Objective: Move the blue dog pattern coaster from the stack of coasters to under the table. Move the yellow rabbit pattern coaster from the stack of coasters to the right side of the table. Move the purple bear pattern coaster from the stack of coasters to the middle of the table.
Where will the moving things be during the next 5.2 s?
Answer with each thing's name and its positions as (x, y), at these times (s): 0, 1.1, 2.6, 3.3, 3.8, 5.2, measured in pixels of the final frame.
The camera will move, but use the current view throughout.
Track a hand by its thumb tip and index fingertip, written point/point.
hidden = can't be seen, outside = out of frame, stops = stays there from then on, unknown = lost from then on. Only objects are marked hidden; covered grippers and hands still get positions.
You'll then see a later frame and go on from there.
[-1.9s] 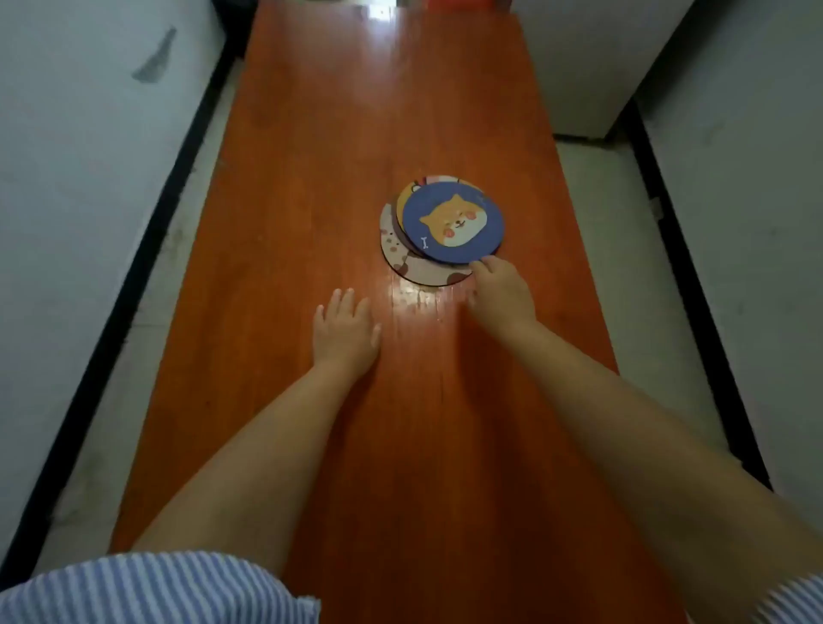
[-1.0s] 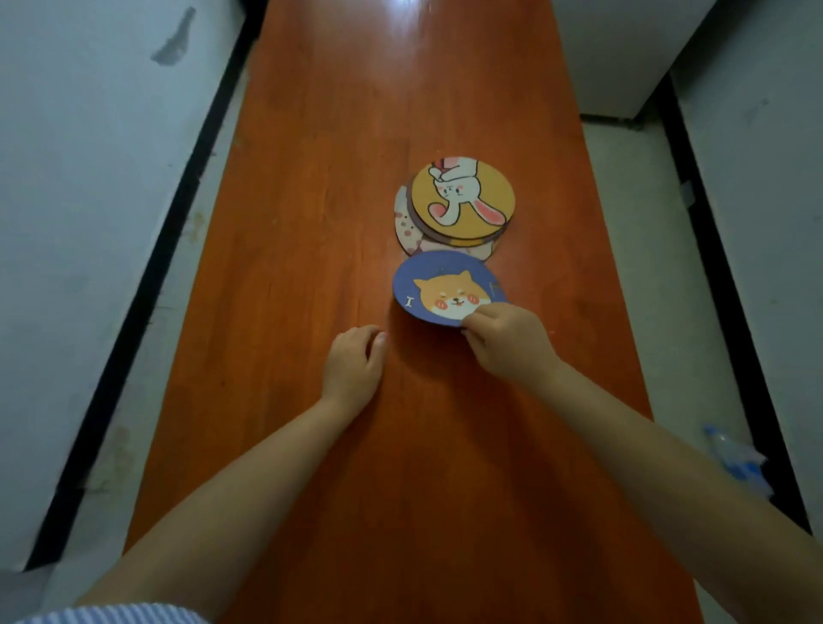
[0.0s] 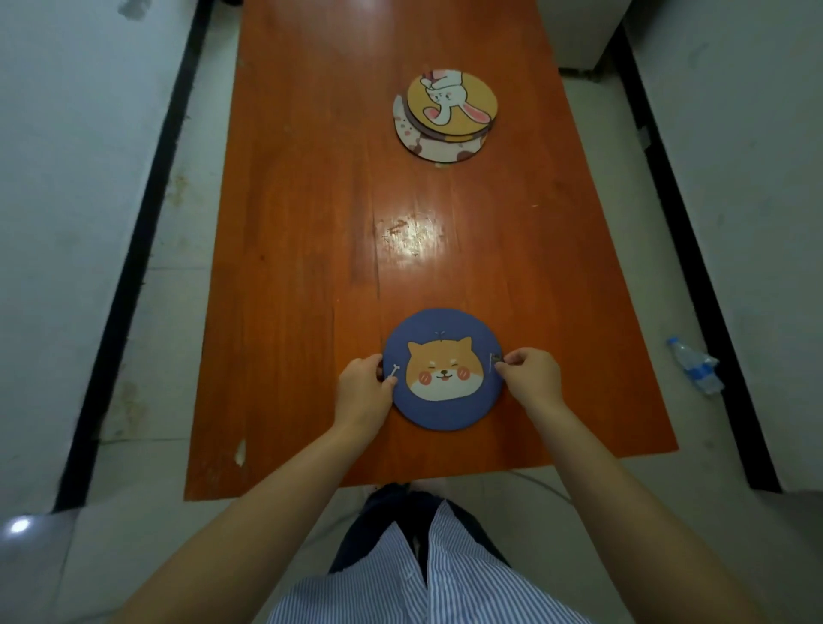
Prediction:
blue dog coaster: (444, 368) (456, 382) stops
yellow rabbit coaster: (451, 103) (451, 103) (452, 92) (328, 197) (303, 209) (308, 199)
purple coaster with bear and balloon: hidden hidden hidden (442, 103) (442, 103) (438, 86)
left hand: (392, 370)/(387, 363) (156, 283)/(169, 273) (329, 96)/(353, 84) (325, 174)/(354, 152) (311, 174)/(317, 177) (346, 18)/(360, 16)
right hand: (499, 362)/(502, 367) (258, 286)/(290, 270) (423, 106)/(428, 109) (316, 254)/(322, 248) (301, 253)/(304, 253) (412, 81)/(433, 92)

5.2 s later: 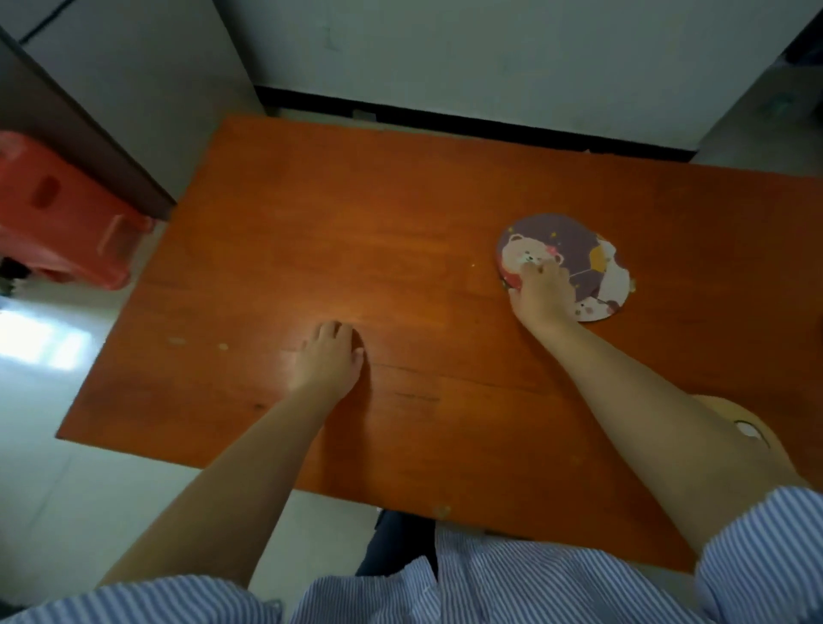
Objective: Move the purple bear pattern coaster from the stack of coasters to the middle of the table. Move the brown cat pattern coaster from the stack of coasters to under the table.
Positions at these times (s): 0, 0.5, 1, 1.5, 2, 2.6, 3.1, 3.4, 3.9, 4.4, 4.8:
purple coaster with bear and balloon: (550, 259) (551, 255) (511, 250) (380, 398) (365, 411) (347, 399) (356, 405) stops
left hand: (359, 344)/(347, 325) (355, 354)/(347, 325) (353, 350)/(346, 327) (337, 368)/(330, 370) (325, 389)/(296, 402) (280, 376)/(280, 365) (82, 417)/(99, 396) (6, 377)/(30, 356) (109, 248)/(132, 240) (235, 208)/(263, 193) (315, 217)/(345, 211)
right hand: (513, 286)/(529, 268) (511, 288)/(540, 280) (497, 280)/(496, 284) (350, 450)/(355, 451) (424, 394)/(419, 402) (364, 391)/(372, 360) (140, 358)/(169, 319) (131, 319)/(170, 292) (178, 267)/(195, 263) (239, 238)/(270, 236) (289, 249)/(312, 250)

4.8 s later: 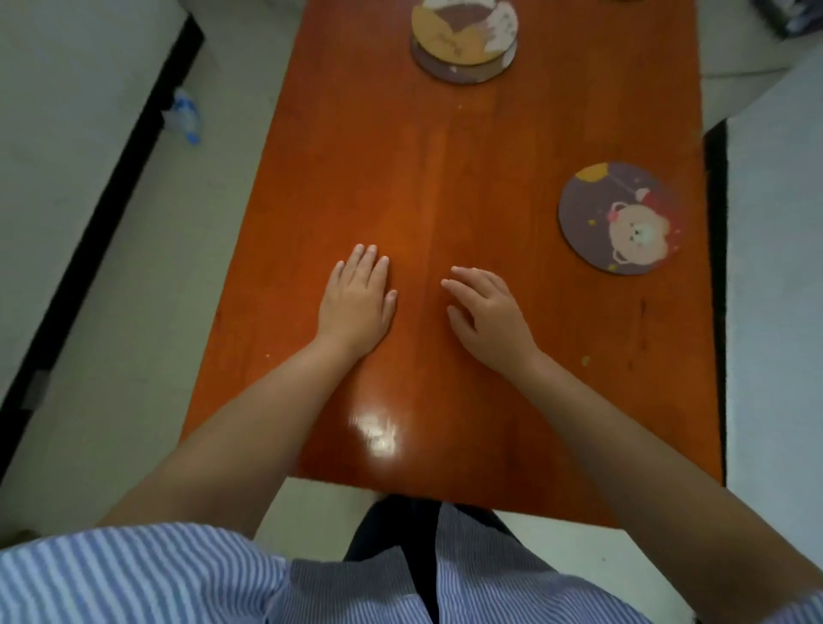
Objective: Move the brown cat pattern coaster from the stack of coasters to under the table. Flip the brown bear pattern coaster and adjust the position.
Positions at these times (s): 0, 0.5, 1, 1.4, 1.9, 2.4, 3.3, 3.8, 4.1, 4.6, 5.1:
brown Meow cat coaster: (464, 26) (464, 26) (465, 16) (477, 154) (428, 358) (433, 381) (439, 387) stops
left hand: (392, 286)/(380, 251) (414, 144)/(398, 120) (414, 146)/(400, 121) (420, 150)/(415, 165) (385, 315)/(411, 318) (378, 371)/(377, 370) (374, 370)/(374, 357) (288, 335)/(289, 325) (209, 253)/(224, 245) (241, 172)/(259, 170) (339, 31)/(353, 37)
right hand: (451, 305)/(446, 280) (455, 98)/(459, 89) (474, 44)/(470, 52) (496, 194)/(490, 206) (446, 337)/(465, 272) (495, 377)/(496, 383) (500, 387)/(515, 388) (363, 346)/(362, 332) (300, 241)/(331, 221) (318, 231)/(336, 234) (392, 110)/(404, 120)

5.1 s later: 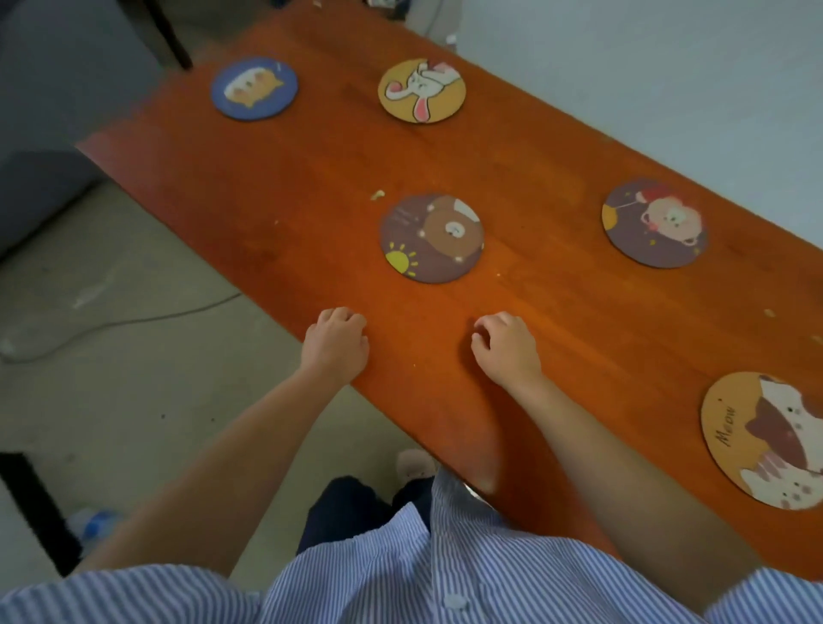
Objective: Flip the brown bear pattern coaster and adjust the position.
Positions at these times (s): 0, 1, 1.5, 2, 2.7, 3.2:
brown bear and sun coaster: (432, 238) (391, 275) (389, 286) (412, 308) stops
left hand: (362, 332)/(360, 321) (330, 255)/(342, 242) (342, 278)/(342, 266) (360, 276)/(369, 264) (369, 287)/(380, 278) (332, 259)/(342, 230)
right hand: (476, 331)/(477, 325) (391, 316)/(376, 315) (420, 273)/(456, 267) (431, 345)/(426, 351) (427, 340)/(414, 362) (419, 344)/(434, 332)

